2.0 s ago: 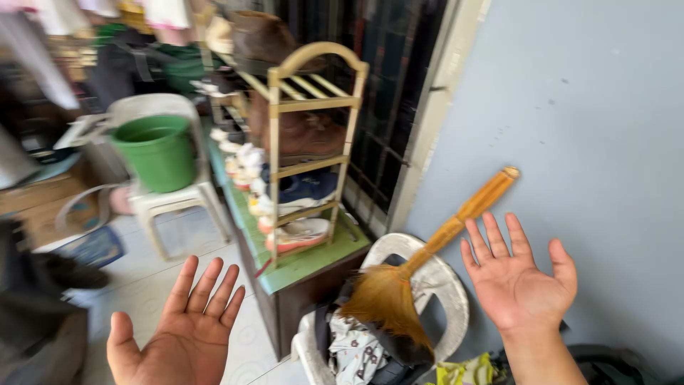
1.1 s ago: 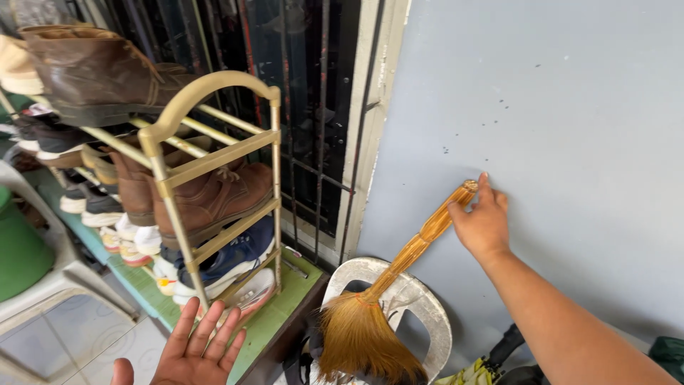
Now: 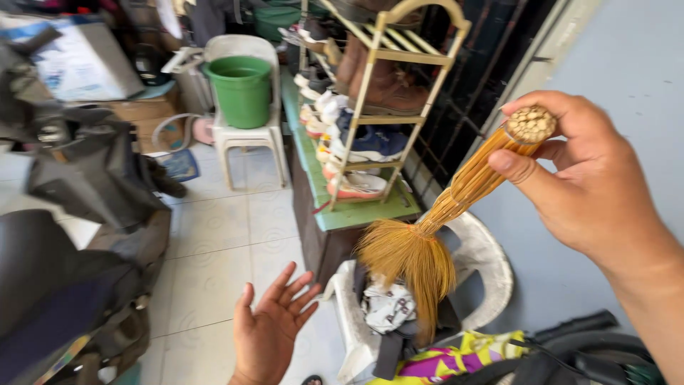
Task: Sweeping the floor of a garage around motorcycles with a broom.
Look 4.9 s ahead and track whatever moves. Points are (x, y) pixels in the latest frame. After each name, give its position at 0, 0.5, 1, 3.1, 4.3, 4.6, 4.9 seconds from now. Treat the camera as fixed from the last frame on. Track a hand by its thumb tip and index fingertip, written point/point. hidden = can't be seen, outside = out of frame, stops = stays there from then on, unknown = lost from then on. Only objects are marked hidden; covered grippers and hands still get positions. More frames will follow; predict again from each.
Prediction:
straw broom with yellow handle: (440, 214) (260, 286) (201, 227) (263, 179) (283, 171) (272, 183) (276, 174)
left hand: (249, 284)/(297, 265) (239, 278)/(264, 275) (192, 231)/(189, 226) (86, 119)/(107, 116) (170, 186)/(180, 199) (169, 159)/(182, 168) (158, 165)/(172, 173)
right hand: (492, 160)/(508, 115) (275, 315)/(272, 276) (213, 282)/(229, 267) (259, 191)/(269, 182) (266, 170)/(274, 160) (276, 180)/(279, 177) (277, 179)/(283, 173)

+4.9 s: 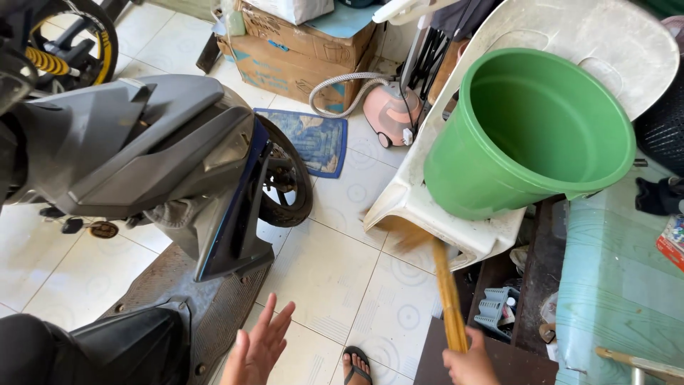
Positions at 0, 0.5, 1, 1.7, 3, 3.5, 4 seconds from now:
straw broom with yellow handle: (444, 273) (414, 302) (435, 363) outside (319, 318) (269, 375) (325, 327)
left hand: (242, 325)/(273, 299) outside/(223, 362) outside outside outside outside outside
right hand: (446, 357)/(462, 330) (418, 378)/(426, 354) outside outside outside/(337, 371) outside (383, 382)/(378, 349)

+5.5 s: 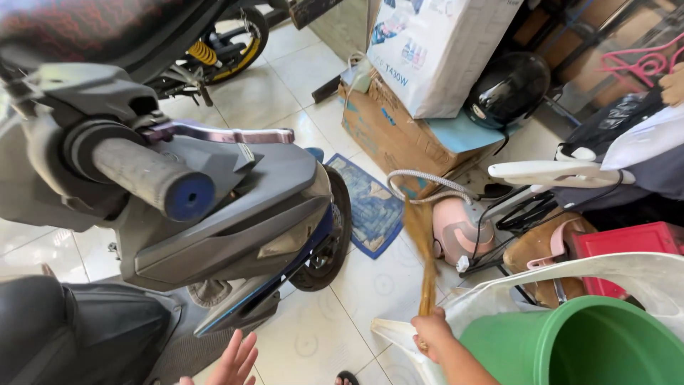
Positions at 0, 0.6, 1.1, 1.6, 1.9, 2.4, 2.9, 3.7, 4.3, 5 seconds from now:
straw broom with yellow handle: (429, 269) (435, 272) (402, 283) (370, 295) (297, 366) (305, 374) outside (323, 342) (222, 328) (61, 307)
left hand: (187, 369)/(241, 334) (178, 342)/(236, 318) (169, 339)/(222, 304) outside/(137, 371) outside outside outside outside outside outside

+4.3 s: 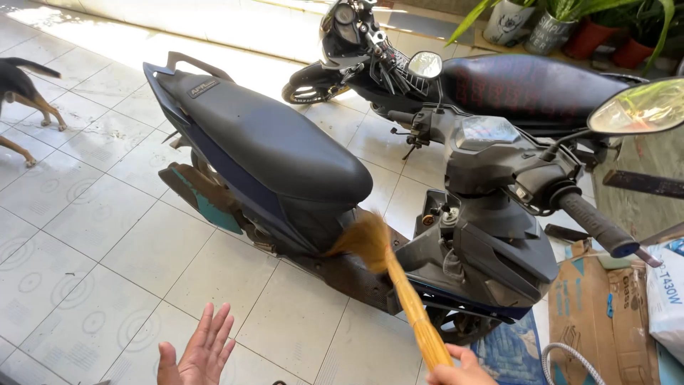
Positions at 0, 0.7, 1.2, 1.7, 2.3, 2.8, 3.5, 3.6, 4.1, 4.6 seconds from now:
straw broom with yellow handle: (421, 308) (396, 215) (375, 242) (390, 242) (381, 243) (393, 245) (399, 246) (384, 254) (394, 265) (390, 309)
left hand: (163, 335)/(214, 305) (138, 232)/(193, 228) (175, 217)/(222, 220) (197, 212)/(241, 215) (209, 202)/(253, 203) (186, 225)/(229, 204) (187, 211)/(233, 197) (193, 205)/(242, 203) (227, 222)/(271, 223) (232, 309)/(272, 289)

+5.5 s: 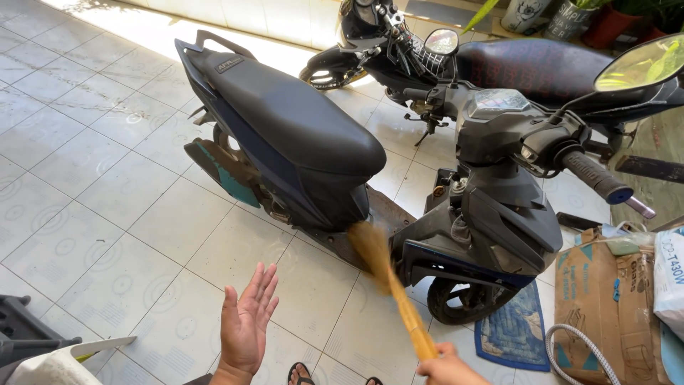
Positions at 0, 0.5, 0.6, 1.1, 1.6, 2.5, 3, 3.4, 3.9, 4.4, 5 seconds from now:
straw broom with yellow handle: (397, 289) (389, 273) (411, 276) (411, 256) (390, 296) (303, 171) (271, 210) (226, 158) (206, 154) (197, 153) (197, 150)
left hand: (224, 285)/(263, 264) (221, 276)/(261, 253) (227, 272)/(267, 250) (245, 258)/(286, 235) (248, 266)/(279, 237) (180, 267)/(223, 233) (95, 236)/(151, 213) outside/(39, 227) outside/(4, 239) outside outside/(3, 110)
right hand: (420, 368)/(432, 351) (431, 353)/(436, 333) (434, 350)/(442, 329) (439, 318)/(444, 302) (450, 364)/(449, 339) (384, 272)/(391, 250) (337, 267)/(342, 254) (274, 208)/(284, 201) (217, 195)/(232, 180) (226, 203)/(237, 180) (205, 189)/(229, 181)

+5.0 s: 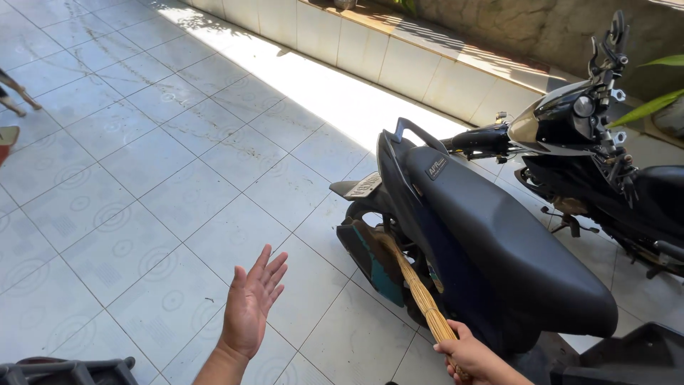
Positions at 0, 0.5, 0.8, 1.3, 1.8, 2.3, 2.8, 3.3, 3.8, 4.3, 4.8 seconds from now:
straw broom with yellow handle: (408, 275) (408, 288) (368, 264) (347, 287) (442, 341) (395, 316) (403, 351) (341, 317) (275, 211) (314, 168) (292, 172)
left hand: (234, 264)/(270, 245) (200, 255)/(248, 240) (197, 258)/(246, 243) (209, 256)/(255, 246) (223, 248)/(270, 242) (241, 246)/(286, 243) (254, 257)/(295, 256) (265, 272)/(289, 266) (251, 277)/(247, 250) (268, 189)/(273, 180) (254, 173)/(253, 172)
right hand: (439, 346)/(449, 325) (435, 378)/(450, 348) (399, 362)/(416, 333) outside/(379, 354) outside outside outside outside/(367, 379) (321, 272)/(325, 267) (377, 209)/(376, 215) (368, 192)/(369, 200)

